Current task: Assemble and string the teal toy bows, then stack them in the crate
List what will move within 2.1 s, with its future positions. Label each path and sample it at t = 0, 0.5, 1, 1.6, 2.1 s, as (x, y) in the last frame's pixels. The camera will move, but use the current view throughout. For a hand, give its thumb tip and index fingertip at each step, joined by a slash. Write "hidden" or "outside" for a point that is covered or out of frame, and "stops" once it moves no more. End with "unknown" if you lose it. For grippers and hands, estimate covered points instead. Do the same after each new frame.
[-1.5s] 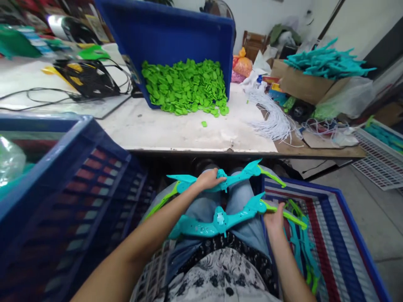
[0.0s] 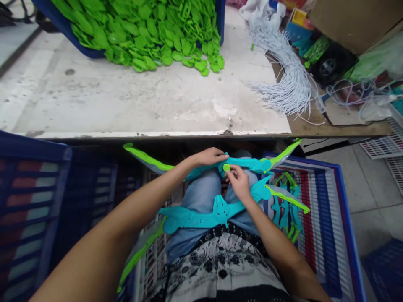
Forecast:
left hand: (230, 157)/(220, 162) (227, 168)/(218, 163) (227, 168)/(219, 163) (224, 179)/(233, 169) (228, 181)/(233, 167)
right hand: (226, 171)/(227, 168) (223, 171)/(232, 168) (222, 169)/(224, 173) (214, 93)/(215, 97) (201, 84)/(197, 84)

